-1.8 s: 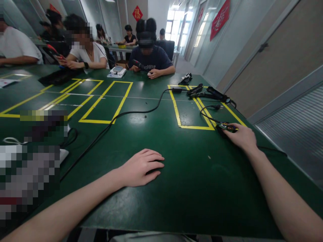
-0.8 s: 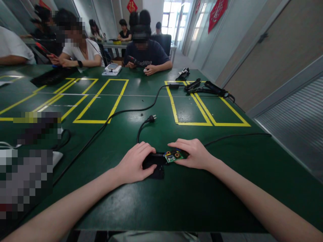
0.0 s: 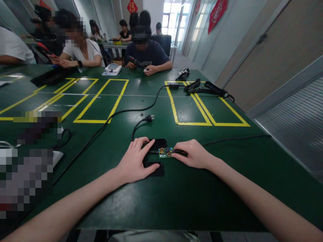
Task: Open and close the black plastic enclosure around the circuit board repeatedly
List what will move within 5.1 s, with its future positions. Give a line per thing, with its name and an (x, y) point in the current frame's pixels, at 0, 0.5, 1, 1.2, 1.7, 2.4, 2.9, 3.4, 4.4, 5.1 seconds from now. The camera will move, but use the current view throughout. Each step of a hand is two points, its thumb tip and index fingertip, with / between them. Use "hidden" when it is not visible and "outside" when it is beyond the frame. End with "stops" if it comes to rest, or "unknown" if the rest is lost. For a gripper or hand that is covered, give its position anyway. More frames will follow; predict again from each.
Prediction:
green circuit board with black power cord: (166, 153) (164, 155) (161, 152) (161, 152) (161, 159) (161, 159) (161, 156) (161, 156) hidden hidden
black plastic enclosure cover: (158, 143) (158, 143) (158, 141) (158, 141) (158, 141) (158, 141) (158, 141) (158, 144) (157, 153) (161, 155)
black plastic enclosure base: (155, 170) (153, 169) (161, 165) (161, 165) (161, 165) (161, 165) (161, 165) (161, 165) (157, 159) (161, 162)
left hand: (156, 164)/(156, 142) (142, 163)/(154, 149) (158, 159)/(153, 148) (155, 152)/(151, 144) (145, 155)/(148, 157) (147, 160)/(146, 161) (147, 156)/(146, 158) (150, 152)/(152, 140) (154, 161)/(159, 145) (154, 162)/(158, 150)
right hand: (171, 154)/(175, 156) (167, 153)/(173, 156) (164, 150)/(171, 153) (164, 149)/(171, 153) (167, 158)/(173, 161) (170, 151)/(175, 157) (171, 151)/(172, 155) (170, 149)/(162, 146) (163, 158)/(158, 152) (170, 150)/(173, 156)

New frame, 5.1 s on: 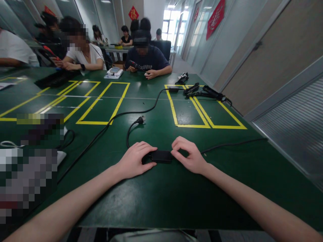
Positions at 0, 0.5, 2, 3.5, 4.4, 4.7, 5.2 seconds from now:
black plastic enclosure cover: (161, 156) (160, 156) (162, 158) (226, 121) (239, 122) (240, 123) (244, 122)
black plastic enclosure base: (161, 161) (160, 161) (162, 164) (225, 125) stops
left hand: (155, 163)/(158, 151) (156, 161)/(159, 151) (161, 165)/(160, 156) (155, 166)/(161, 162) stops
right hand: (170, 151)/(173, 157) (167, 157)/(167, 160) (162, 165)/(164, 159) (221, 125)/(225, 119) (232, 120)/(235, 118) (235, 122)/(234, 121) (230, 120)/(243, 114)

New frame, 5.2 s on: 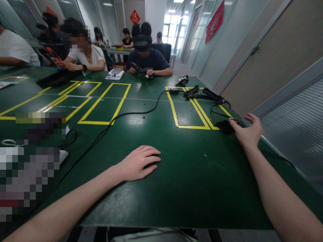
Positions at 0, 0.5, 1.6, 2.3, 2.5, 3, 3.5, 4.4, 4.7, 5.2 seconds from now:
green circuit board with black power cord: (235, 122) hidden (169, 166) (164, 161) (161, 160) (160, 151) (159, 152) (158, 149) (159, 150) (159, 145)
black plastic enclosure cover: (243, 124) hidden (161, 154) (161, 147) (162, 146) (159, 138) (159, 136) stops
black plastic enclosure base: (225, 127) hidden (156, 179) (160, 177) (160, 177) (159, 162) (158, 156) stops
left hand: (156, 166)/(161, 162) (156, 166)/(161, 162) (157, 182)/(155, 163) (162, 173)/(161, 156) (162, 171)/(162, 155) (154, 154)/(157, 147) (150, 150)/(151, 151) (145, 148)/(145, 149) (141, 144)/(131, 153) (141, 140)/(133, 149)

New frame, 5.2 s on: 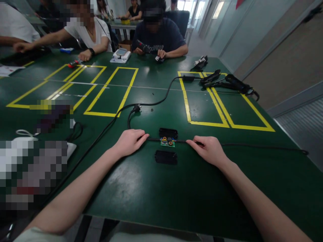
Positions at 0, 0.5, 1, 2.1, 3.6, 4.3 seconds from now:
green circuit board with black power cord: (168, 142) (169, 153) (168, 157) (166, 155) (165, 150) (165, 150)
black plastic enclosure cover: (169, 133) (169, 133) (169, 133) (169, 133) (167, 140) (168, 151)
left hand: (149, 135)/(140, 143) (149, 140)/(137, 150) (148, 143)/(135, 152) (154, 153)/(154, 155) (157, 140)/(160, 135) (156, 154)/(157, 153)
right hand: (187, 141)/(197, 150) (188, 149)/(202, 158) (186, 153)/(200, 161) (179, 155)/(178, 157) (175, 144)/(171, 135) (175, 160)/(172, 156)

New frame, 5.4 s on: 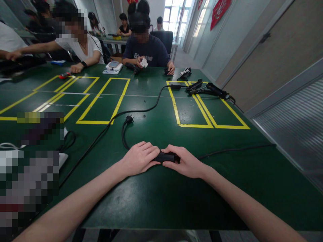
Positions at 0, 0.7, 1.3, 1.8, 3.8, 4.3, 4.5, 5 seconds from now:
black plastic enclosure cover: (166, 157) (194, 131) (237, 130) hidden hidden hidden hidden hidden
black plastic enclosure base: (166, 162) (193, 136) (236, 135) (232, 135) stops
left hand: (161, 163)/(159, 155) (148, 149)/(155, 139) (150, 150)/(158, 143) (150, 152)/(158, 146) (151, 153)/(156, 151) stops
right hand: (162, 163)/(162, 158) (190, 135)/(192, 131) (229, 134)/(235, 128) unknown

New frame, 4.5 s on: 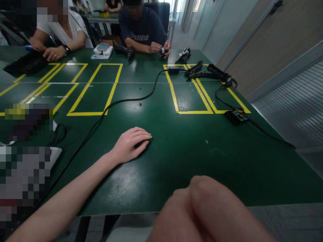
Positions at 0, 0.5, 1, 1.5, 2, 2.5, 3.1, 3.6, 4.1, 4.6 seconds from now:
green circuit board with black power cord: (240, 116) (240, 116) (231, 113) (154, 146) (155, 138) (154, 138) (153, 136) (153, 135) (153, 132) (155, 131)
black plastic enclosure base: (233, 119) (233, 119) (223, 115) (156, 157) (155, 156) (154, 155) (152, 147) (154, 145) stops
left hand: (148, 142)/(154, 140) (148, 142)/(154, 140) (148, 142)/(152, 140) (152, 151)/(153, 142) (153, 151)/(154, 129) (146, 138)/(147, 136) (147, 137)/(147, 128) (146, 134)/(148, 125) (146, 132)/(148, 125) (143, 132)/(140, 134)

